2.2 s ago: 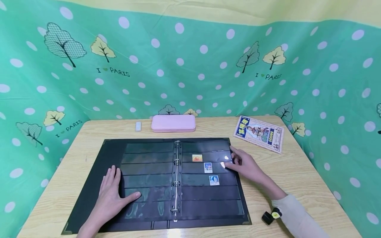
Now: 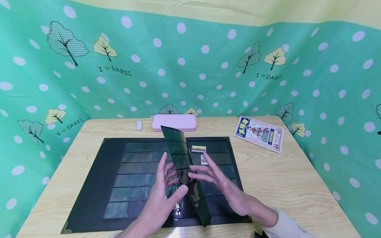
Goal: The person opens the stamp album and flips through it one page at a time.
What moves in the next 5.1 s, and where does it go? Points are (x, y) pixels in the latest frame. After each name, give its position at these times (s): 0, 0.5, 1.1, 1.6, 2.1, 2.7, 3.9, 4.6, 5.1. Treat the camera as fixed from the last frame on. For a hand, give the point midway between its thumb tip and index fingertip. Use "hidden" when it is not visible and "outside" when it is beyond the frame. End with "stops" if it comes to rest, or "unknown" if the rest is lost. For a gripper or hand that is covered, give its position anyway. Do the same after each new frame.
black album page with three stamps: (186, 175) (182, 176) (167, 172) (156, 171) (152, 170) (148, 170) (141, 176) (143, 179) (145, 179)
left hand: (173, 167) (171, 168) (147, 164) (134, 161) (131, 159) (122, 159) (107, 166) (112, 172) (120, 179)
right hand: (212, 164) (219, 160) (228, 153) (229, 158) (225, 170) (225, 170) unknown

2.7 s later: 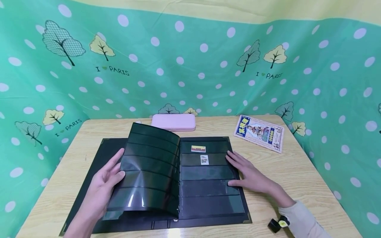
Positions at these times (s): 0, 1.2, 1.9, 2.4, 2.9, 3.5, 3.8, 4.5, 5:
black album page with three stamps: (146, 171) (140, 177) (142, 181) (144, 180) stops
left hand: (120, 160) (105, 168) (110, 173) (118, 180) (125, 185) stops

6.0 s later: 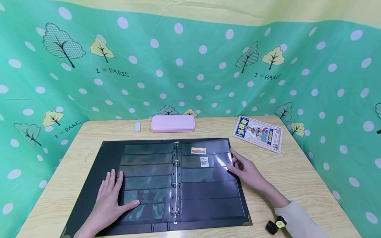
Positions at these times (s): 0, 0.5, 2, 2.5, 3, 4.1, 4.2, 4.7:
black album page with yellow-red and white stamps: (210, 178) (209, 178) (193, 176) (184, 178) (178, 179) (155, 175) (155, 175) (151, 174)
left hand: (127, 187) (126, 186) (160, 172) (168, 167) (161, 166) (135, 158) stops
right hand: (228, 159) (233, 170) (217, 168) (207, 170) (214, 168) (223, 158) (224, 159) (223, 168)

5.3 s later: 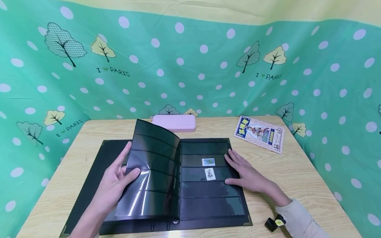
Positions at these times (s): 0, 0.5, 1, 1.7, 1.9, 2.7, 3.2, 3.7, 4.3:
black album page with yellow-red and white stamps: (151, 173) (145, 174) (140, 176) (140, 178) (142, 180) (144, 181) stops
left hand: (132, 157) (121, 154) (112, 159) (114, 163) (117, 165) (122, 168) (123, 173) stops

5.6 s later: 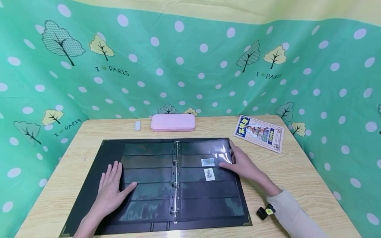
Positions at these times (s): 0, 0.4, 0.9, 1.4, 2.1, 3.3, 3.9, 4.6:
black album page with blue-green and white stamps: (210, 178) (209, 179) (209, 179) (208, 175) (194, 182) (180, 179) (162, 172) (150, 172)
left hand: (124, 174) (124, 174) (124, 173) (136, 170) (164, 174) (167, 170) (140, 158) (127, 159)
right hand: (224, 152) (228, 161) (232, 170) (228, 169) (215, 168) (212, 161) (225, 155) (228, 162)

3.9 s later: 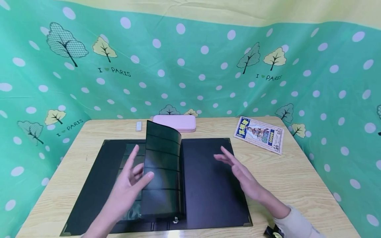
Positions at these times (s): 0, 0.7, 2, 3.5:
black album page with blue-green and white stamps: (163, 172) (150, 172) (141, 175) (144, 182)
left hand: (141, 157) (129, 158) (112, 161) (118, 173)
right hand: (225, 155) (228, 162) (224, 175) (224, 175)

